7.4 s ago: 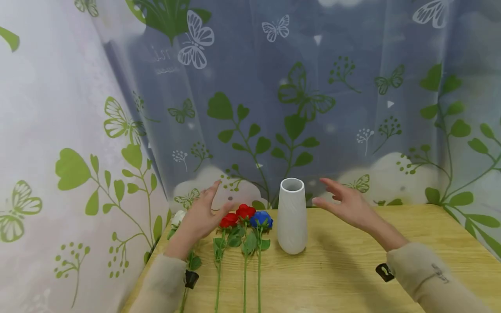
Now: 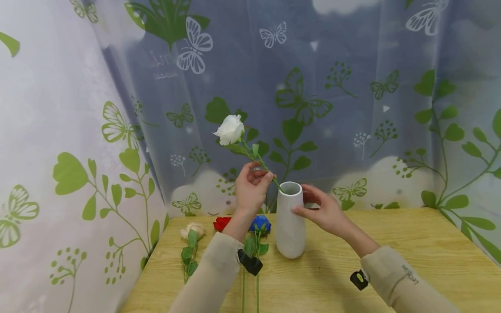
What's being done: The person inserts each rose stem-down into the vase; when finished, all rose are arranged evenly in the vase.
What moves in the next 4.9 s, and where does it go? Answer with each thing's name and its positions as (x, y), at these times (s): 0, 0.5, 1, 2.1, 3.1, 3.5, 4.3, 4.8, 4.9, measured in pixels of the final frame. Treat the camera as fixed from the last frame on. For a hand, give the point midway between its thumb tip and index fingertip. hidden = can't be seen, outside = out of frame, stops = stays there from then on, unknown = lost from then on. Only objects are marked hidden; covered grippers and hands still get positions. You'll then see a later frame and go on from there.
white rose: (230, 130) (245, 121) (263, 121) (279, 148) stops
left hand: (267, 168) (273, 167) (281, 170) (282, 181) (236, 204) (212, 218) (189, 243) (192, 253) (193, 254)

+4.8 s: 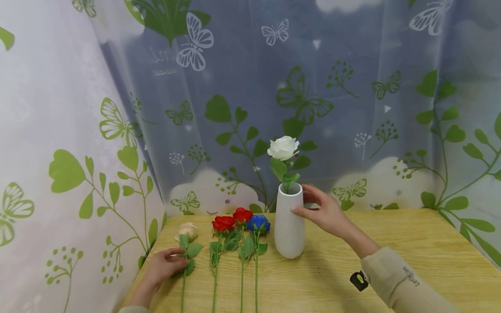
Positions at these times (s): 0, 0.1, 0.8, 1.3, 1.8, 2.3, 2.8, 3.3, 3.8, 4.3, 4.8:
peach rose: (187, 231) (187, 231) (190, 223) (187, 200) (178, 179) (172, 153) (172, 142) (189, 135) (217, 135) (231, 128) (253, 129)
left hand: (191, 252) (191, 253) (190, 245) (191, 225) (198, 207) (209, 182) (217, 163) (231, 159) (252, 163) (259, 162) (271, 166)

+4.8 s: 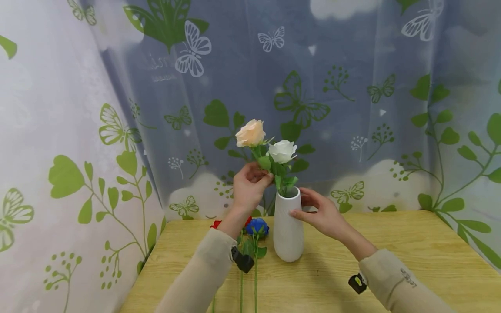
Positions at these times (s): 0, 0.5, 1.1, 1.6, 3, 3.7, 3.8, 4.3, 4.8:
peach rose: (250, 133) (256, 139) (262, 147) (270, 154) stops
left hand: (269, 170) (270, 173) (274, 180) (278, 186) (219, 227) (216, 251) (216, 252) stops

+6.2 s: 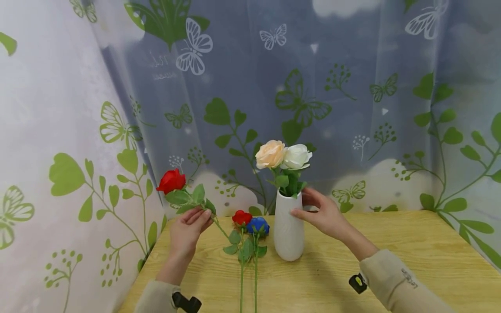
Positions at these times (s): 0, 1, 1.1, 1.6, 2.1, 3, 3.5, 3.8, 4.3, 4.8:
red rose: (171, 182) (139, 169) (139, 168) (153, 154) (174, 141) (213, 138) (228, 138) (236, 140) (244, 146) (251, 150)
left hand: (208, 207) (197, 173) (198, 171) (212, 165) (230, 160) (258, 167) (267, 170) (270, 173) (274, 178) (276, 185)

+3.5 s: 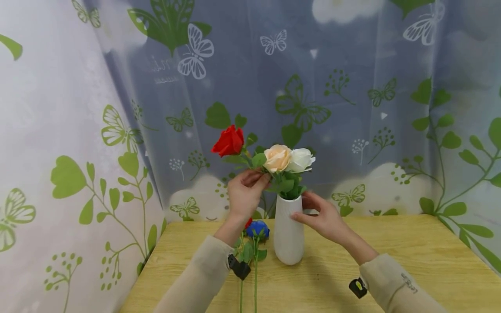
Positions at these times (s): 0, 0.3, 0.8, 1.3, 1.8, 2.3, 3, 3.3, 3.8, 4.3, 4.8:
red rose: (229, 142) (236, 143) (245, 149) (252, 153) (253, 151) (266, 156) (270, 159) (271, 159) (267, 158) stops
left hand: (267, 174) (270, 176) (274, 182) (276, 189) (268, 176) (273, 185) (270, 197) (275, 191) (263, 198) (248, 219) (241, 241)

